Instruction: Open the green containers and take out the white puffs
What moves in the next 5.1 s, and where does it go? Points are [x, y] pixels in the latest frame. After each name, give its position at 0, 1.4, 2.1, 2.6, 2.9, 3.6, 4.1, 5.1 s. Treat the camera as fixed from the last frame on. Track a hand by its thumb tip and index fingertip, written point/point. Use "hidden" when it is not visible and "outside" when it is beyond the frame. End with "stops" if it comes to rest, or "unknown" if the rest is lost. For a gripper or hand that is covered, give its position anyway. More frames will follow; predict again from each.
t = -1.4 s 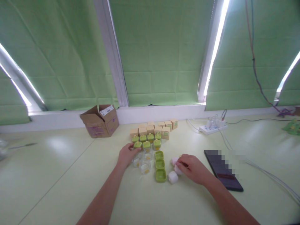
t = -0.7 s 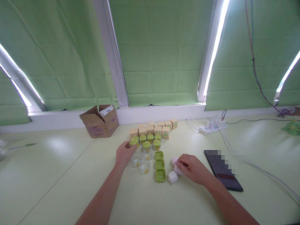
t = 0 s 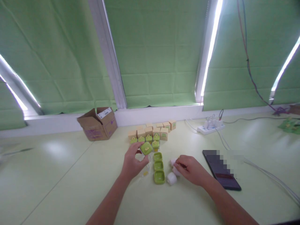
green container lid: [147, 149] [167, 177] [168, 182] [168, 182] [168, 182] [167, 183] [169, 176] [177, 187]
clear container base: [146, 156] [162, 183] [167, 191] [167, 192] [166, 192] [165, 193] [162, 188] [157, 184]
white puff: hidden hidden hidden hidden hidden hidden [166, 182] [176, 195]
yellow pull loop: [147, 148] hidden hidden hidden hidden hidden [175, 169] hidden
left hand: [145, 155]/[144, 144] [164, 185]/[168, 169] [169, 194]/[168, 177] [168, 193]/[168, 178] [166, 192]/[167, 178] [165, 193]/[167, 179] [163, 193]/[163, 179] [158, 193]/[162, 178]
right hand: [177, 165]/[179, 171] [171, 175]/[173, 179] [171, 178]/[174, 182] [171, 178]/[172, 182] [171, 178]/[170, 181] [170, 179]/[170, 182] [174, 171]/[173, 175] [176, 180]/[182, 187]

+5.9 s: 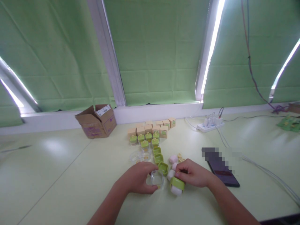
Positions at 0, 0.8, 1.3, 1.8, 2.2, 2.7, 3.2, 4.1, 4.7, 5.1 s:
green container lid: [178, 184] [183, 194] [183, 193] [183, 193] [182, 192] [181, 189] [174, 179] [166, 169] [165, 165] [163, 167]
white puff: [176, 191] [184, 202] [183, 201] [183, 201] [183, 201] [183, 198] [179, 187] [171, 170] [172, 168] [170, 171]
yellow pull loop: hidden hidden [182, 184] [182, 183] [182, 182] [181, 180] [174, 171] [165, 168] [159, 167] hidden
left hand: [156, 189]/[159, 173] [158, 193]/[159, 171] [161, 190]/[162, 171] [162, 191]/[163, 172] [162, 191]/[163, 173] [164, 192]/[166, 171] [170, 192]/[178, 173] [169, 176]/[170, 167] [166, 173]/[165, 160] [164, 174]/[167, 168]
right hand: [177, 176]/[184, 182] [182, 188]/[185, 187] [179, 177]/[185, 184] [181, 186]/[185, 182] [189, 203]/[187, 191] [185, 198]/[185, 191] [179, 178]/[176, 185] [174, 176]/[169, 161] [170, 176]/[168, 165] [168, 178]/[166, 168]

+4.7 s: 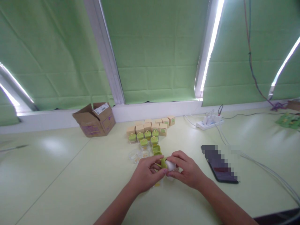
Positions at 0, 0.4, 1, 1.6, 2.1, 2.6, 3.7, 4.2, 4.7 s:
green container lid: [164, 163] [162, 165] [163, 166] [165, 168] [164, 165] [160, 160] stops
white puff: [171, 166] [169, 169] [168, 171] [171, 168] [175, 167] [180, 173] [179, 175] [179, 178] [179, 178]
left hand: [165, 171]/[164, 158] [163, 172]/[166, 167] [161, 174]/[166, 170] [166, 178]/[169, 160] [164, 174]/[164, 160] [160, 169]/[158, 154] stops
right hand: [169, 174]/[167, 163] [166, 177]/[165, 166] [167, 176]/[165, 168] [170, 174]/[169, 166] [174, 174]/[175, 165] [178, 177]/[177, 171] [180, 184]/[183, 175] [177, 174]/[182, 171] [173, 162]/[178, 167]

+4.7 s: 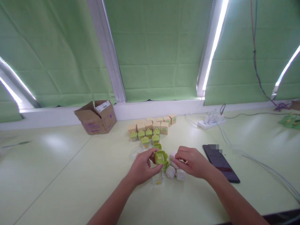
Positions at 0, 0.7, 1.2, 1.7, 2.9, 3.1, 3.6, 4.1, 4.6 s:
green container lid: [161, 157] [160, 159] [160, 159] [160, 158] [156, 155] [154, 153] [152, 157] stops
left hand: [161, 165]/[159, 151] [161, 166]/[161, 153] [161, 166]/[161, 153] [161, 165]/[162, 153] [155, 162]/[156, 150] [152, 160]/[153, 149] [150, 163]/[151, 153] [151, 166]/[151, 158] [151, 164]/[150, 156]
right hand: [175, 160]/[180, 165] [163, 160]/[162, 162] [164, 159]/[163, 161] [163, 158]/[163, 160] [168, 158]/[167, 161] [174, 150]/[174, 153] [183, 149]/[183, 152] [185, 153]/[184, 156] [183, 155]/[185, 159]

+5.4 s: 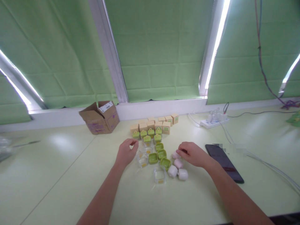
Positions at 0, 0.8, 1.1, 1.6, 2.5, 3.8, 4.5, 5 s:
green container lid: [136, 134] [136, 134] [136, 134] [134, 134] [161, 155] [162, 157] [163, 157] [166, 153]
clear container base: [136, 139] [136, 139] [136, 138] [134, 138] [157, 161] [156, 159] stops
left hand: [137, 143]/[138, 144] [138, 137]/[131, 135] [140, 138]/[135, 135] [138, 137]/[133, 135] [162, 166]/[163, 151] [165, 167]/[164, 152] [165, 166]/[165, 151] [162, 164]/[161, 151]
right hand: [179, 151]/[182, 156] [179, 151]/[181, 155] [179, 151]/[181, 155] [179, 151]/[181, 155] [169, 162]/[171, 164] [169, 161]/[167, 160] [169, 157]/[169, 159] [173, 150]/[172, 152]

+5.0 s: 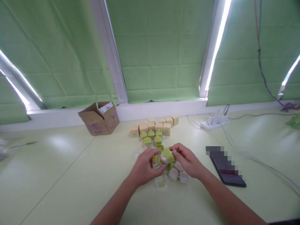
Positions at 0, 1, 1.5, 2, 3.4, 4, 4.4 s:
green container lid: [168, 156] [177, 149] [177, 150] [177, 150] [171, 161] [161, 158] [162, 156]
clear container base: [156, 161] [146, 167] [145, 166] [142, 160] [140, 159] stops
white puff: [165, 159] [173, 152] [173, 152] [173, 152] [168, 166] [166, 159] [167, 157]
left hand: [163, 167]/[162, 153] [151, 183]/[146, 164] [149, 180]/[146, 162] [146, 169]/[141, 156] [165, 172]/[170, 155] [166, 167]/[163, 152] [164, 167]/[164, 150]
right hand: [174, 152]/[173, 155] [178, 147]/[179, 149] [178, 147]/[178, 149] [177, 147]/[177, 149] [169, 156]/[164, 159] [164, 168]/[163, 154] [167, 164]/[163, 151]

